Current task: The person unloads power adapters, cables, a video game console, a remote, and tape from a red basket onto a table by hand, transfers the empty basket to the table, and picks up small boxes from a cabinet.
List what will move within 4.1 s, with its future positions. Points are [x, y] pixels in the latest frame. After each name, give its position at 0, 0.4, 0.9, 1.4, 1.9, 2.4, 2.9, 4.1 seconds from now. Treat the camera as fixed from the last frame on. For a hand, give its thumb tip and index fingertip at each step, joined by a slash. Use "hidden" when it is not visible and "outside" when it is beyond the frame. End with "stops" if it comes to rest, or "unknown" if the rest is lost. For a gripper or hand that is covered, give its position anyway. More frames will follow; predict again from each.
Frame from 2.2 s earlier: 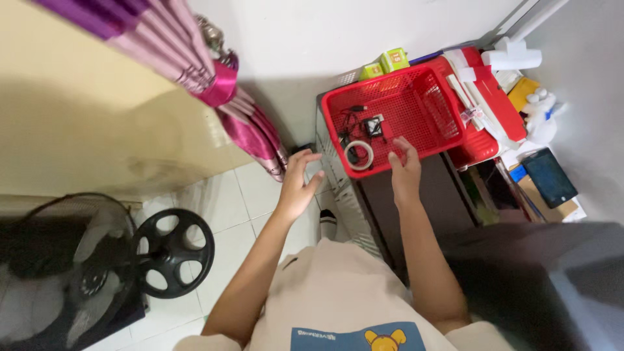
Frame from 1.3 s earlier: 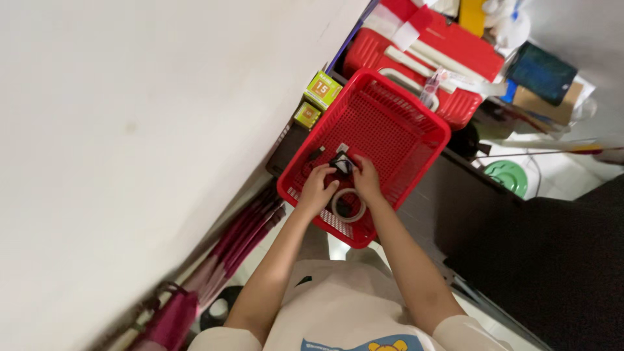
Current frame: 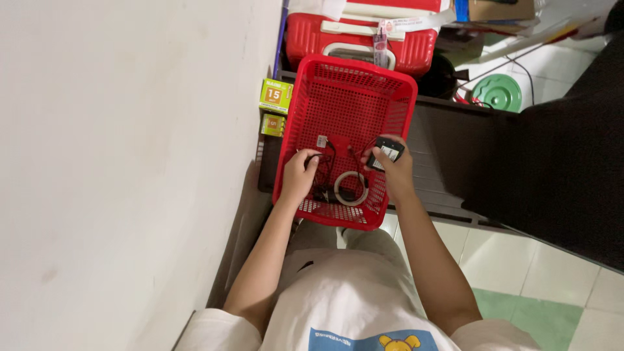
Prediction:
black battery pack with white label and red wires: [385, 154] [400, 175] [491, 263] outside outside outside outside outside
left hand: [316, 158]/[317, 154] [378, 187]/[375, 167] [475, 251]/[459, 250] outside outside outside outside outside
right hand: [374, 148]/[381, 138] [412, 180]/[410, 165] [549, 290]/[538, 278] outside outside outside outside outside

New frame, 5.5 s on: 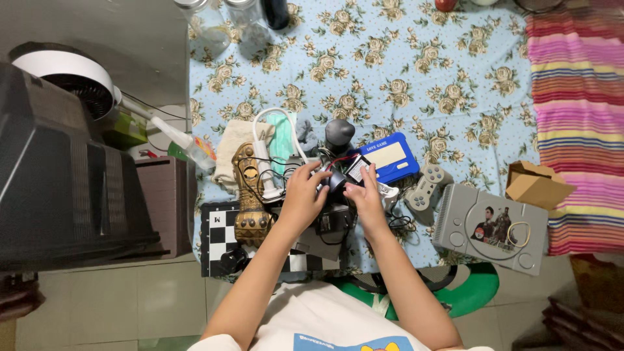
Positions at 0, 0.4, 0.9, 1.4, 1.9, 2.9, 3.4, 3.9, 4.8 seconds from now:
black battery pack with white label and red wires: [358, 170] [389, 180] stops
left hand: [327, 189]/[328, 175] [264, 220]/[260, 204] [90, 341]/[75, 327] outside outside outside outside outside outside
right hand: [349, 187]/[364, 167] [321, 191]/[326, 166] [125, 291]/[126, 258] outside/[11, 342] outside outside outside outside outside

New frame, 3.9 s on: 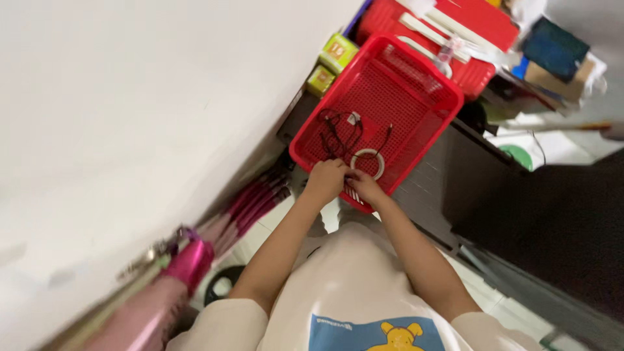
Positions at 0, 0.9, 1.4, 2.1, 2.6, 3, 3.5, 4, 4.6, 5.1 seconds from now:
slim black remote-like device with short cord: [354, 170] [351, 169] [390, 166] [412, 256] [466, 341] outside outside outside outside outside
left hand: [340, 179]/[345, 173] [343, 162]/[350, 158] [345, 160]/[356, 150] [427, 263]/[431, 253] outside/[483, 350] outside outside outside outside outside
right hand: [349, 184]/[343, 179] [352, 179]/[359, 169] [396, 168]/[403, 164] [435, 270]/[448, 266] outside outside outside outside outside outside

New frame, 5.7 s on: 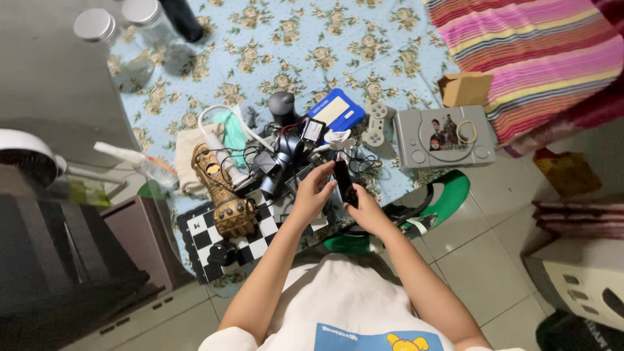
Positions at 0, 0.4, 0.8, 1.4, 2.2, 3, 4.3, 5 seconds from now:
slim black remote-like device with short cord: [345, 183] [335, 172] [329, 161] stops
left hand: [335, 182]/[332, 162] [305, 186]/[301, 172] [293, 224]/[286, 213] [253, 298]/[237, 290] outside outside outside outside
right hand: [344, 206]/[350, 184] [336, 188]/[333, 186] [330, 195]/[330, 171] [288, 257]/[266, 222] outside/[126, 350] outside outside outside

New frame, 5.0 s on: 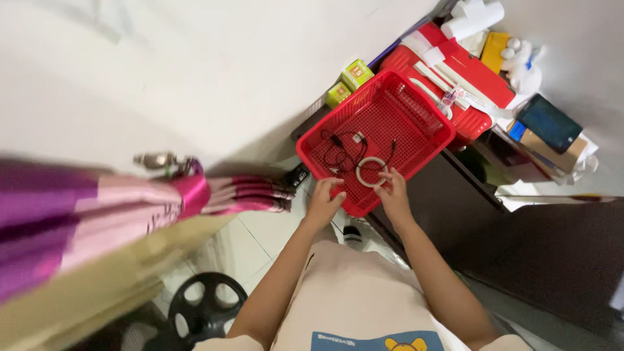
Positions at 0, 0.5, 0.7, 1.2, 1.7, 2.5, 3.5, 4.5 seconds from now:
black USB cable: [338, 154] [351, 152] [356, 147] [399, 156] [408, 220] outside outside outside
left hand: [343, 193]/[340, 180] [348, 163]/[347, 153] [352, 151]/[357, 151] [385, 166]/[390, 158] [377, 241]/[404, 226] outside outside outside
right hand: [377, 185]/[380, 174] [364, 165]/[370, 155] [370, 170]/[378, 161] [384, 164]/[428, 147] [454, 252]/[435, 251] outside outside outside

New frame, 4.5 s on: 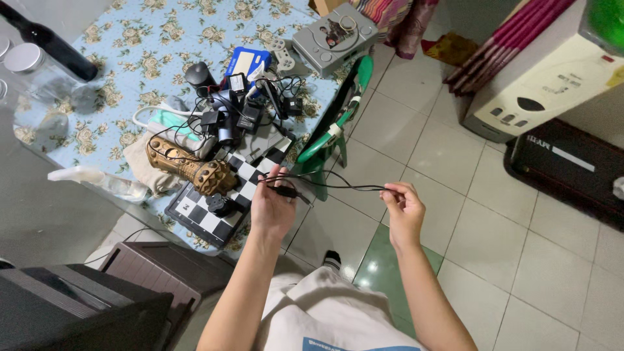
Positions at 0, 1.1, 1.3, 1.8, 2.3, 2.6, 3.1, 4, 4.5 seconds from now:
black USB cable: [327, 183] [231, 89] [205, 72] [198, 85] [192, 76] [190, 76] [190, 76] hidden hidden
left hand: [260, 177]/[279, 164] [189, 118]/[193, 113] [174, 97]/[177, 90] [177, 97]/[176, 92] [210, 83]/[178, 72] [221, 94]/[186, 86] [196, 149]/[158, 158] outside outside
right hand: [386, 192]/[388, 187] [257, 51]/[256, 62] [225, 36]/[220, 41] [213, 70]/[197, 58] [222, 84]/[211, 62] [223, 87]/[214, 72] [191, 108]/[174, 86] outside outside

